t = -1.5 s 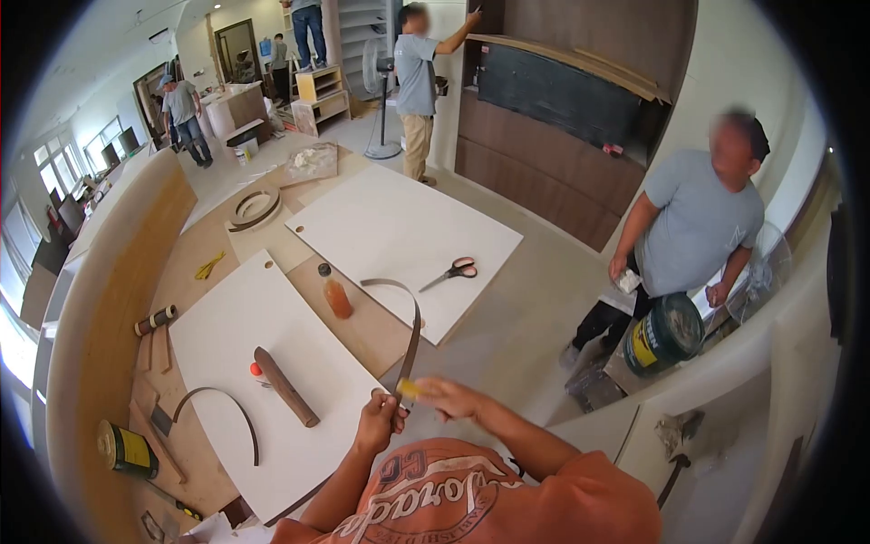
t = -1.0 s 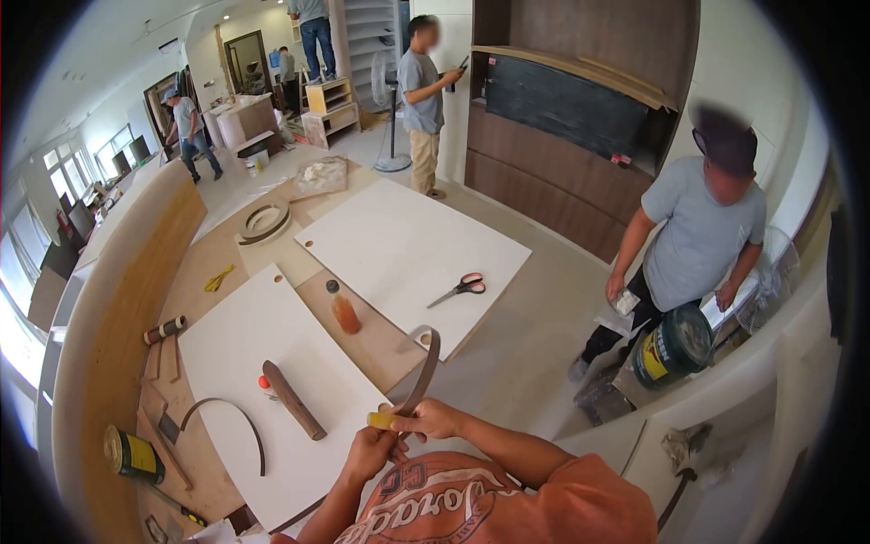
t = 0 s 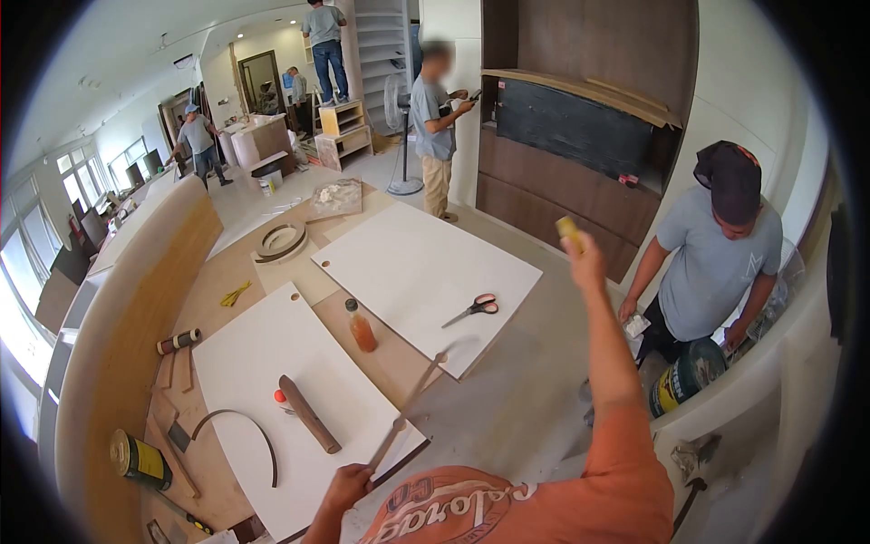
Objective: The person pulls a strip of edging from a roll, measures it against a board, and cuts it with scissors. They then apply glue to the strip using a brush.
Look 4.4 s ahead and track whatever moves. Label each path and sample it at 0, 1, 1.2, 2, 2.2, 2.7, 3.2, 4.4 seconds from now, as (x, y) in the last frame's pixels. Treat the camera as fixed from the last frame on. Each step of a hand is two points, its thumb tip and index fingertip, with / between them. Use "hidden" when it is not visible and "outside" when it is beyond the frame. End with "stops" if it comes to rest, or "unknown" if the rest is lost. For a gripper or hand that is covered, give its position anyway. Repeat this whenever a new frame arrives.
brown edging strip: (404, 415) (421, 413) (430, 400) (445, 385) (452, 376) (435, 413) (425, 407) (438, 378)
yellow-handled tool: (572, 237) (444, 354) (473, 311) (415, 444) (407, 435) (476, 331) (490, 331) (477, 332)
left hand: (371, 470)/(373, 479) (385, 468)/(391, 474) (370, 486)/(376, 488) (401, 455)/(405, 465) (407, 449)/(410, 459) (376, 487)/(383, 491) (366, 481)/(368, 489) (418, 446)/(426, 452)
right hand: (561, 247)/(569, 241) (444, 361)/(445, 353) (473, 319)/(478, 308) (420, 432)/(415, 448) (412, 426)/(409, 441) (477, 337)/(479, 325) (486, 344)/(485, 326) (471, 329)/(471, 344)

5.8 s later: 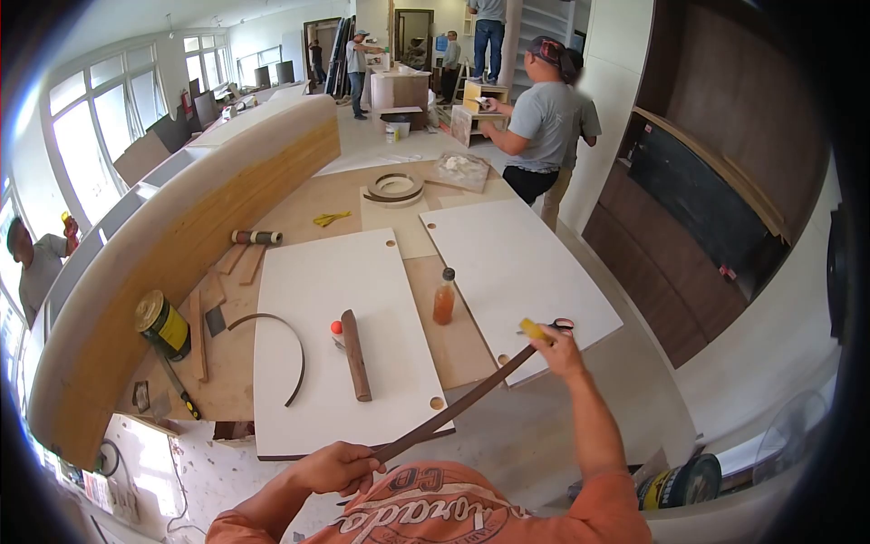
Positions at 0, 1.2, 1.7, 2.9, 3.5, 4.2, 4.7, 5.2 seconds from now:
brown edging strip: (458, 407) (474, 365) (466, 395) (417, 444) (457, 392) (492, 375) (483, 369) (467, 393)
yellow-handled tool: (537, 333) (450, 427) (418, 428) (591, 321) (474, 389) (558, 326) (445, 425) (451, 393)
left hand: (375, 462)/(381, 475) (442, 430)/(450, 434) (415, 437)/(424, 430) (355, 472)/(371, 458) (432, 415)/(443, 385) (437, 427)/(437, 441) (441, 442)/(436, 454) (414, 446)/(407, 459)
right hand: (533, 341)/(539, 326) (464, 427)/(435, 415) (421, 432)/(411, 421) (582, 328)/(584, 316) (454, 413)/(462, 391) (553, 327)/(553, 333) (454, 421)/(432, 428) (448, 402)/(453, 404)

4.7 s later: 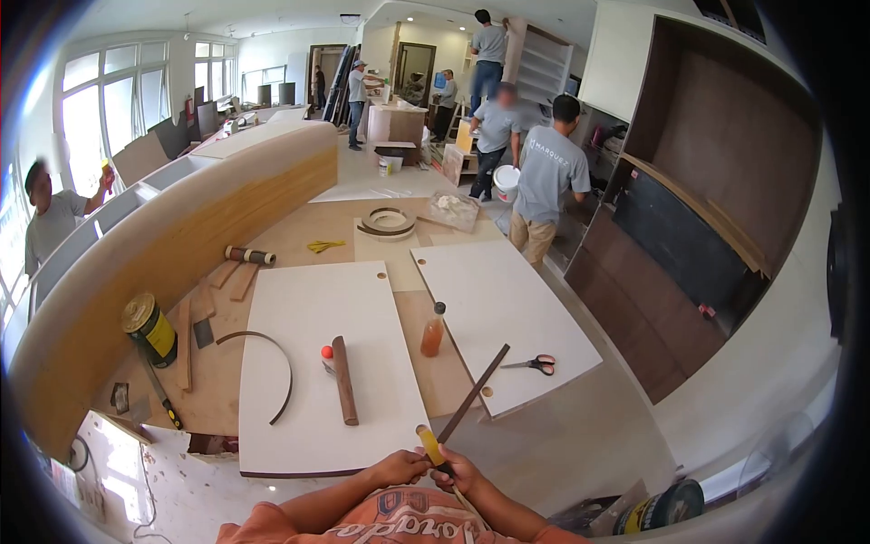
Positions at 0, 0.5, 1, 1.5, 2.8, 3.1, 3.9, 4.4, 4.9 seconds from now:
brown edging strip: (470, 397) (455, 419) (442, 425) (341, 417) (364, 357) (362, 349) (367, 355) stops
brown edging strip: (281, 350) (281, 350) (281, 350) (281, 350) (281, 350) (281, 350) (268, 321) (530, 446) (562, 455)
yellow-handled tool: (432, 449) (438, 418) (547, 337) (563, 387) outside outside (435, 452) (456, 452) (518, 444)
left hand: (429, 464)/(423, 476) (404, 466)/(397, 479) (330, 480)/(323, 492) (257, 452)/(252, 466) (378, 414)/(389, 420) (376, 413)/(378, 425) (277, 363)/(276, 358) (446, 460)/(451, 463) (454, 463)/(451, 464)
right hand: (441, 446)/(419, 452) (437, 427)/(440, 430) (547, 344)/(553, 337) (559, 389)/(556, 394) outside outside (438, 459)/(432, 455) (467, 460)/(454, 435) (514, 451)/(518, 443)

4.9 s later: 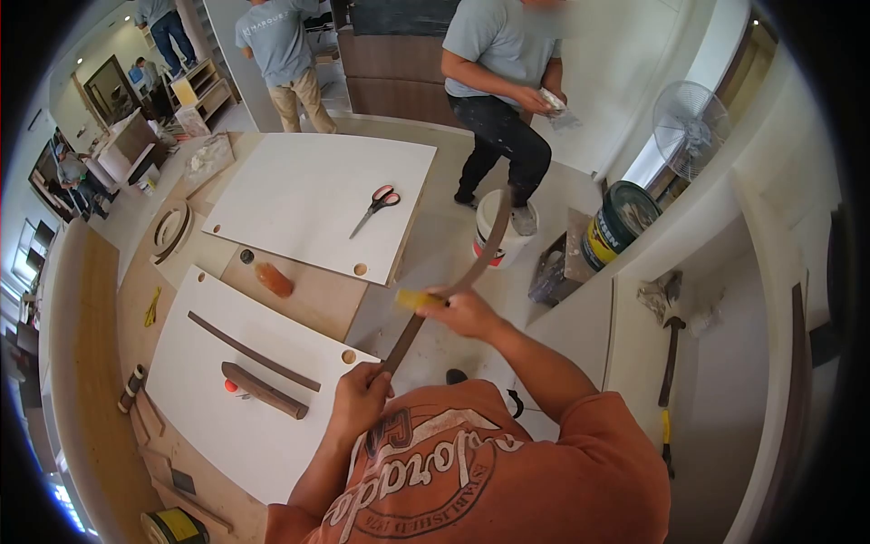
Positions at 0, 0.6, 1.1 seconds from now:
brown edging strip: (469, 276) (403, 307) (386, 317)
yellow-handled tool: (420, 301) (450, 164) (393, 363)
left hand: (386, 376)/(387, 376) (350, 417)/(351, 416) (364, 405)/(368, 410)
right hand: (422, 311)/(421, 298) (452, 173)/(459, 163) (387, 348)/(390, 364)

